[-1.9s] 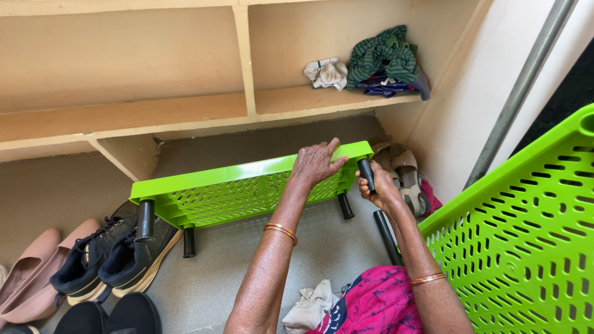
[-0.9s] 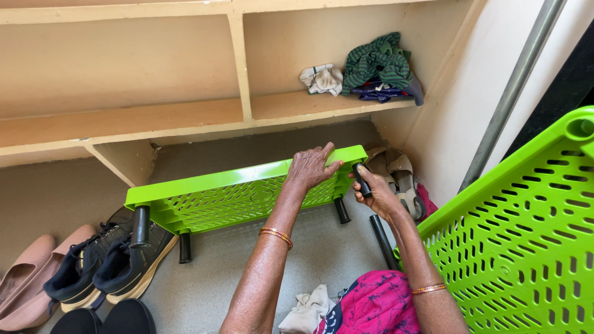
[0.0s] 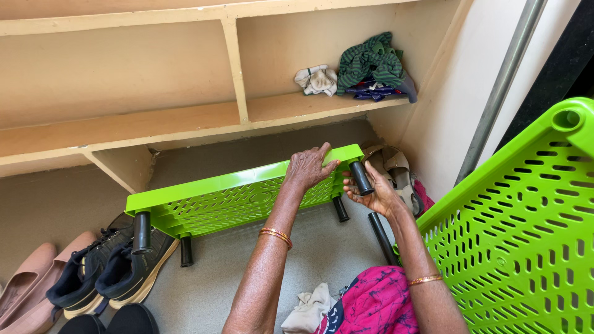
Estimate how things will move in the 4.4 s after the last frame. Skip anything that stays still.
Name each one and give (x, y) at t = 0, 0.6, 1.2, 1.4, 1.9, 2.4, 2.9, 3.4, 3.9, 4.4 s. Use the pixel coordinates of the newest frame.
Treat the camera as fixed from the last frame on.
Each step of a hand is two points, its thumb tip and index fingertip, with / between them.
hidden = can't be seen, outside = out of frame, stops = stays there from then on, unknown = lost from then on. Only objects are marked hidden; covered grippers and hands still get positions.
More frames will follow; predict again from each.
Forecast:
right hand: (368, 162)/(346, 174) (366, 168)/(350, 175) (364, 168)/(348, 174) (360, 170)/(350, 177) (364, 167)/(351, 176) (361, 167)/(351, 177) (364, 163)/(348, 174) (360, 168)/(351, 180) (364, 161)/(346, 172) (351, 169)/(350, 182)

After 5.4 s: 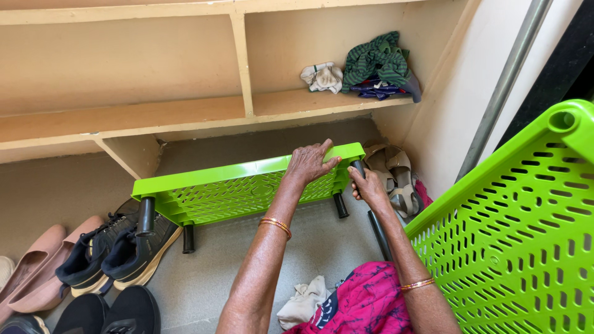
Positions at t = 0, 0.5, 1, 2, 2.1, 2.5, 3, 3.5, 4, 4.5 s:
right hand: (351, 169)/(352, 180) (362, 161)/(342, 169) (357, 163)/(348, 174) (357, 164)/(348, 175) (356, 164)/(349, 175) (364, 157)/(345, 170) (356, 161)/(347, 176) (355, 159)/(345, 169) (345, 169)/(351, 177) (363, 157)/(344, 172)

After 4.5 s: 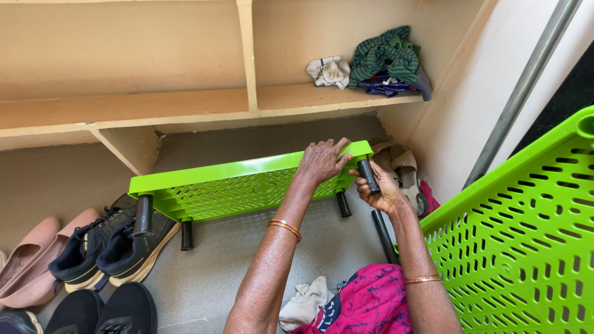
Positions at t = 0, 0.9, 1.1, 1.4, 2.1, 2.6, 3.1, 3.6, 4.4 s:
right hand: (372, 158)/(352, 172) (380, 157)/(354, 172) (370, 160)/(353, 170) (360, 167)/(356, 177) (369, 162)/(355, 173) (375, 163)/(352, 173) (366, 166)/(355, 171) (370, 164)/(348, 169) (364, 171)/(362, 172)

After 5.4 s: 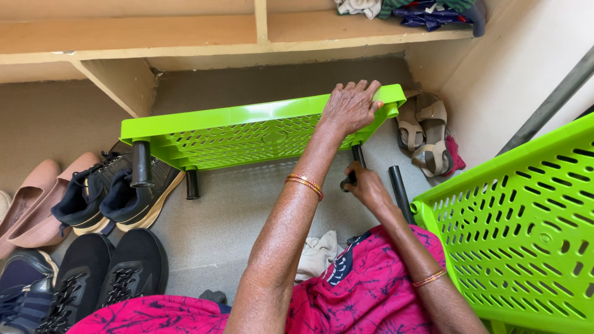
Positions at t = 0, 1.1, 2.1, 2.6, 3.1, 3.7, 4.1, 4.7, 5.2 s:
green perforated plastic shelf tray: (265, 133) (268, 129) (259, 119) (262, 122) (262, 122) (267, 122) (258, 116) (261, 121) (268, 129)
short black plastic leg: (358, 156) (358, 156) (373, 150) (369, 149) (369, 151) (375, 150) (379, 149) (368, 152) (360, 160)
left hand: (380, 103)/(373, 90) (341, 120)/(345, 85) (306, 82)/(317, 69) (315, 88)/(323, 77) (313, 85)/(321, 77) (314, 86)/(323, 80) (303, 87)/(309, 70) (314, 89)/(322, 82) (337, 98)/(339, 96)
right hand: (347, 186)/(350, 172) (355, 175)/(367, 161) (361, 147)/(363, 158) (356, 151)/(363, 162) (357, 147)/(360, 158) (361, 144)/(364, 155) (368, 140)/(368, 149) (366, 144)/(365, 149) (354, 160)/(365, 161)

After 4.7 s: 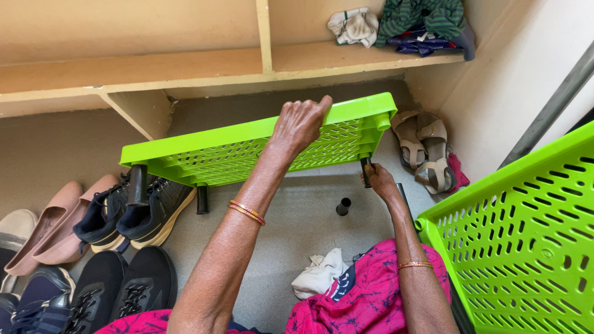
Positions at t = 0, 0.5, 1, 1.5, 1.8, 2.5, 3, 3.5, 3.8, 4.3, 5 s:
left hand: (311, 114)/(319, 108) (334, 122)/(337, 120) (323, 139)/(337, 113) (303, 129)/(309, 124) stops
right hand: (367, 164)/(367, 169) (357, 179)/(368, 180) (358, 180)/(366, 178) (356, 179)/(370, 179) (357, 184)/(368, 182) (359, 182)/(368, 182) (359, 182)/(366, 182) (362, 180)/(367, 179) (360, 181)/(367, 181) stops

